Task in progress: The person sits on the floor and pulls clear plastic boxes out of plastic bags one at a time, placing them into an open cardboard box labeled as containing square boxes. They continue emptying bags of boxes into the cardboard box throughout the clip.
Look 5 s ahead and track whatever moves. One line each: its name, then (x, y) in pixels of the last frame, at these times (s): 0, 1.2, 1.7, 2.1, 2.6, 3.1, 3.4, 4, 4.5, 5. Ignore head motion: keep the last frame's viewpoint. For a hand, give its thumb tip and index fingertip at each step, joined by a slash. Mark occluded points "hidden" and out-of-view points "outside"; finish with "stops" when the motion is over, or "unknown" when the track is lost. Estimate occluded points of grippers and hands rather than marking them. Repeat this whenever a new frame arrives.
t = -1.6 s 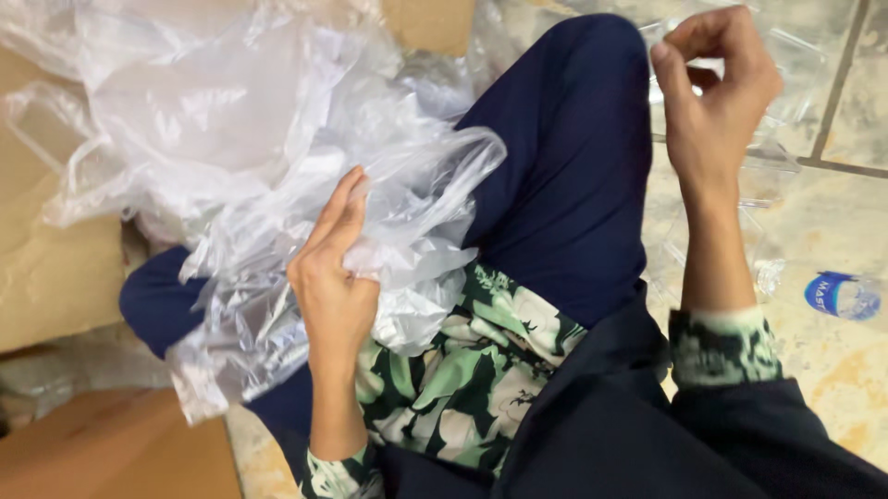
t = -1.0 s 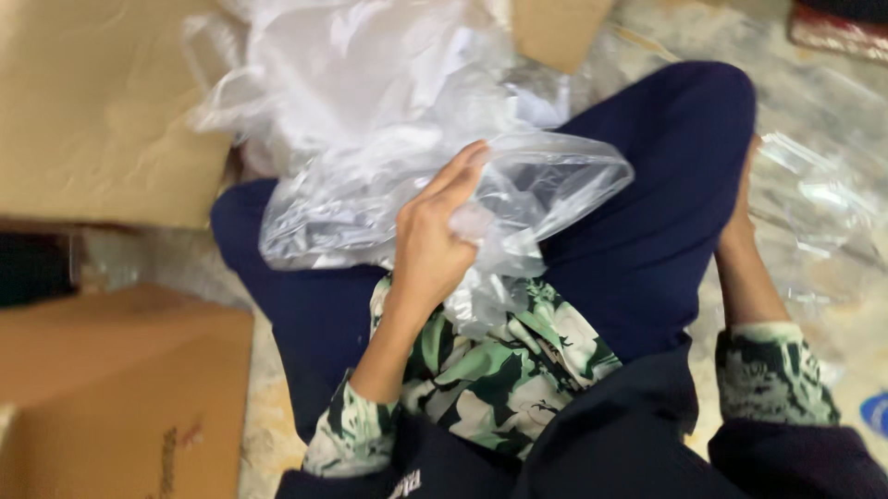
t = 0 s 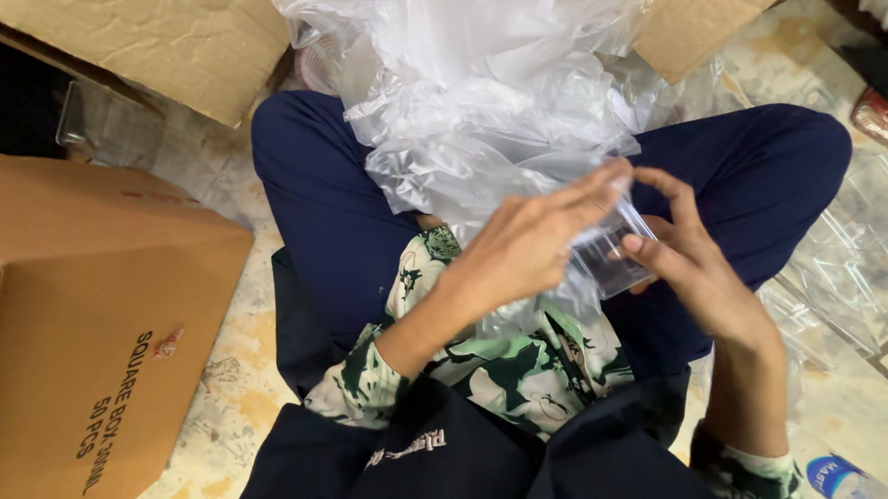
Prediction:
clear plastic square box: (610, 249) (512, 68) stops
clear plastic square box: hidden hidden hidden hidden hidden hidden hidden (740, 279) (676, 257) (618, 215)
thin clear plastic bag: (534, 187) (561, 94) stops
thin clear plastic bag: hidden (591, 248) (618, 265) (637, 262) (614, 236) (625, 229) (632, 214) (601, 207) (551, 218) (554, 194)
left hand: (554, 234)/(630, 182) (596, 171)/(616, 109) (650, 222)/(654, 174) (633, 222)/(638, 206) (558, 199)/(554, 190) (525, 215)/(596, 198) (533, 215)/(609, 163) (580, 228)/(650, 159) (566, 244)/(642, 180) (584, 263)/(660, 216)
right hand: (634, 246)/(641, 186) (640, 226)/(656, 198) (654, 240)/(662, 235) (663, 240)/(668, 242) (703, 229)/(725, 250) (725, 254)/(750, 247) (788, 232)/outside (817, 344)/(881, 158) (712, 270)/(717, 180) (653, 250)/(652, 199)

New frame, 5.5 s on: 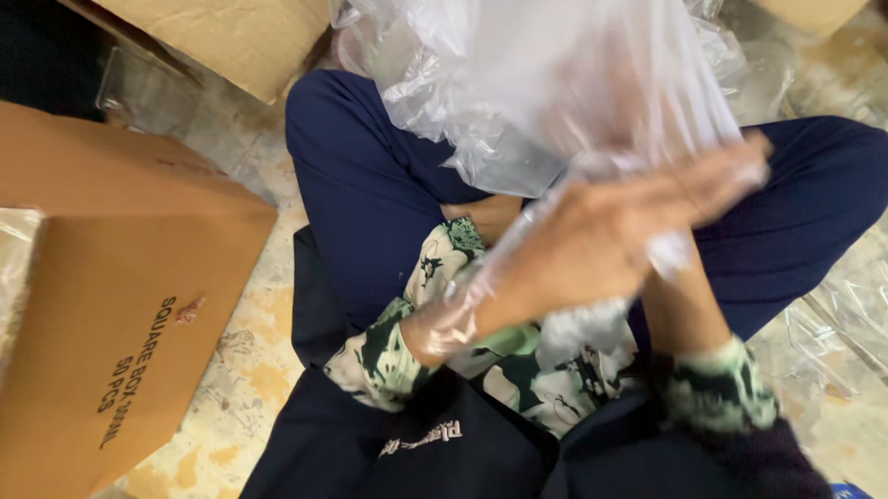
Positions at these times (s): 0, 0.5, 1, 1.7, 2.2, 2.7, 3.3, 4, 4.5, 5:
clear plastic square box: (569, 76) (563, 69) (555, 60) stops
thin clear plastic bag: (610, 97) (604, 66) stops
thin clear plastic bag: hidden hidden (664, 231) (639, 189) (647, 196) (666, 202) (651, 204) (613, 203) (645, 169) (676, 171)
left hand: (622, 231)/(733, 200) (549, 128)/(550, 65) (598, 179)/(611, 113) (583, 173)/(582, 153) (650, 251)/(647, 138) (553, 184)/(577, 190) (622, 230)/(611, 214) (549, 193)/(553, 188) (548, 192)/(598, 142) (590, 212)/(632, 151)
right hand: (598, 86)/(611, 42) (596, 105)/(598, 79) (640, 168)/(639, 165) (681, 206)/(683, 193) (631, 221)/(651, 184) (655, 220)/(663, 218) (645, 238)/(649, 228) (727, 230)/(733, 237) outside unknown

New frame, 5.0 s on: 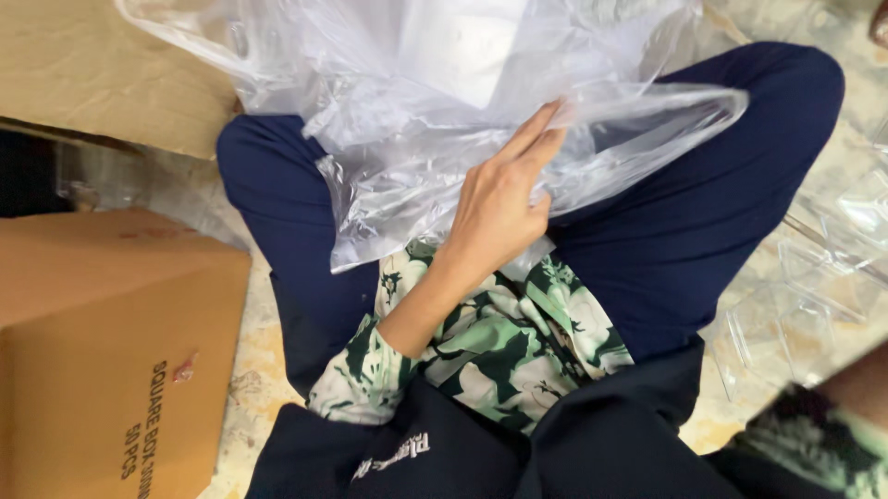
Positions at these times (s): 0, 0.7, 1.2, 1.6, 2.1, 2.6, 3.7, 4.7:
clear plastic square box: hidden (609, 211) (589, 176) (570, 165) (502, 35) hidden hidden hidden
thin clear plastic bag: (610, 139) (500, 180) (495, 176) (491, 143) (492, 78) (410, 39) stops
thin clear plastic bag: hidden hidden hidden hidden hidden hidden (483, 156) (489, 178)
left hand: (536, 196)/(564, 126) (550, 205)/(610, 146) (537, 216)/(606, 136) (530, 220)/(577, 145) (548, 240)/(606, 212) (360, 144)/(377, 87) (409, 125)/(404, 104) (456, 173)/(456, 132)

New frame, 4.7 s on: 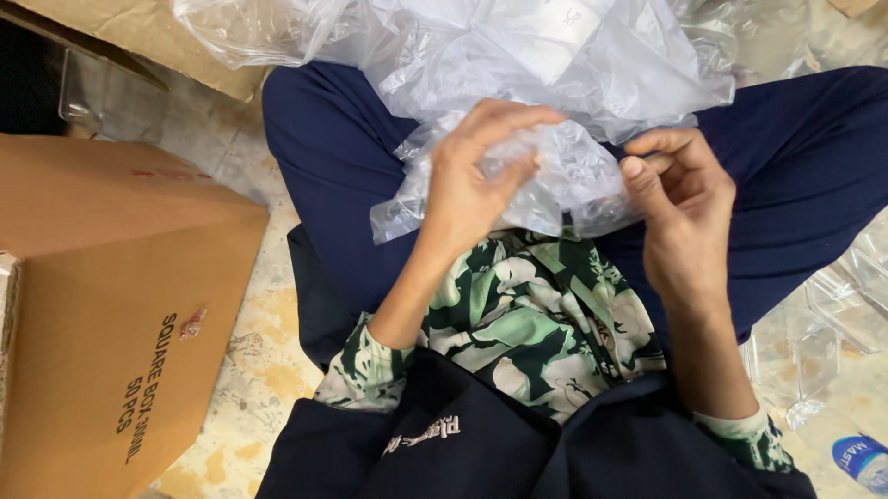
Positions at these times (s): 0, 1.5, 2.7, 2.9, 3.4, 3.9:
thin clear plastic bag: (569, 173) (589, 194) (609, 173) (604, 173) (592, 189) (598, 204)
left hand: (536, 163)/(552, 120) (536, 204)/(575, 174) (541, 193)/(576, 148) (548, 189)/(570, 137) (597, 202)/(585, 138) (571, 194)/(574, 147)
right hand: (631, 162)/(642, 159) (614, 193)/(622, 171) (652, 202)/(662, 160) (636, 196)/(639, 183) (605, 210)/(599, 182) (633, 193)/(635, 191)

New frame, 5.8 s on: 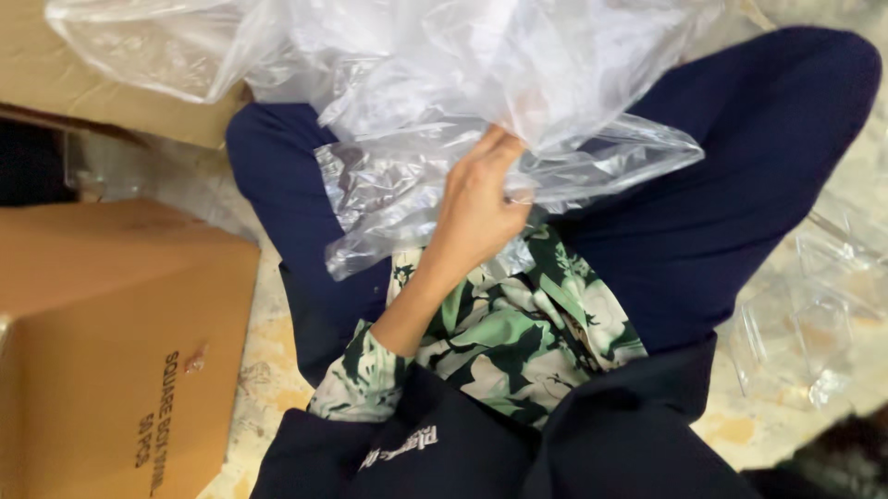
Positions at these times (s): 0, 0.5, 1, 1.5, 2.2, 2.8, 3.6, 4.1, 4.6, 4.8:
clear plastic square box: hidden (573, 204) (511, 184) (322, 94) hidden hidden hidden hidden hidden hidden
clear plastic square box: hidden hidden hidden hidden hidden hidden hidden hidden (821, 235) (677, 241)
thin clear plastic bag: (590, 164) (463, 164) (513, 199) (369, 68) (350, 122) (350, 122) hidden hidden hidden hidden
thin clear plastic bag: hidden hidden hidden hidden (519, 202) (546, 166) (533, 201) (559, 192) (597, 196) (559, 200)
left hand: (525, 190)/(530, 141) (525, 221)/(553, 126) (594, 308)/(678, 257) (469, 192)/(492, 124) (490, 159)/(462, 85) (544, 213)/(528, 197) (453, 228)/(498, 205) (488, 218)/(515, 162) (527, 221)/(560, 156) (530, 227)/(571, 159)

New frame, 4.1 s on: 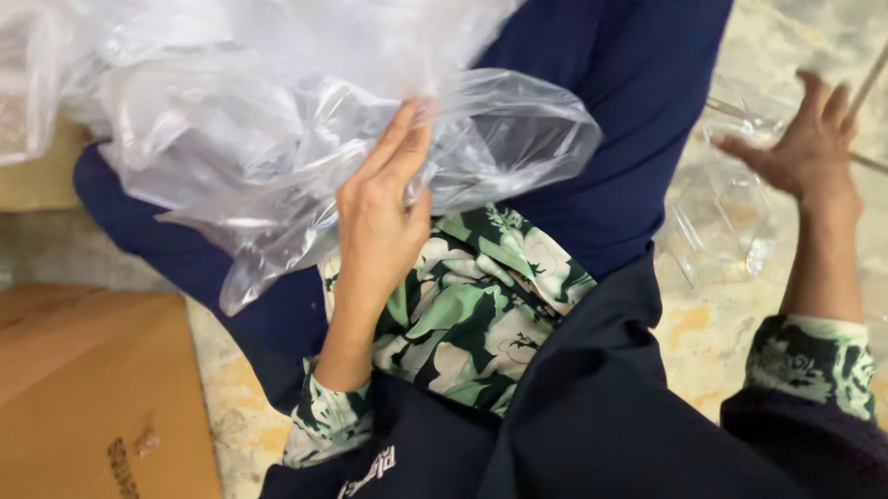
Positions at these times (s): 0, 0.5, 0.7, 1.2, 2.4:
clear plastic square box: hidden (734, 110) (604, 154) (485, 154) (230, 55)
thin clear plastic bag: (479, 139) (517, 133) (481, 148) (411, 182) (281, 41)
left hand: (416, 187)/(424, 120) (456, 178)/(469, 100) (461, 184)/(480, 100) (469, 200)/(504, 122) (365, 129)/(326, 51)
right hand: (727, 118)/(804, 54) (727, 166)/(786, 42) (631, 194)/(670, 17) (513, 181)/(493, 137) outside

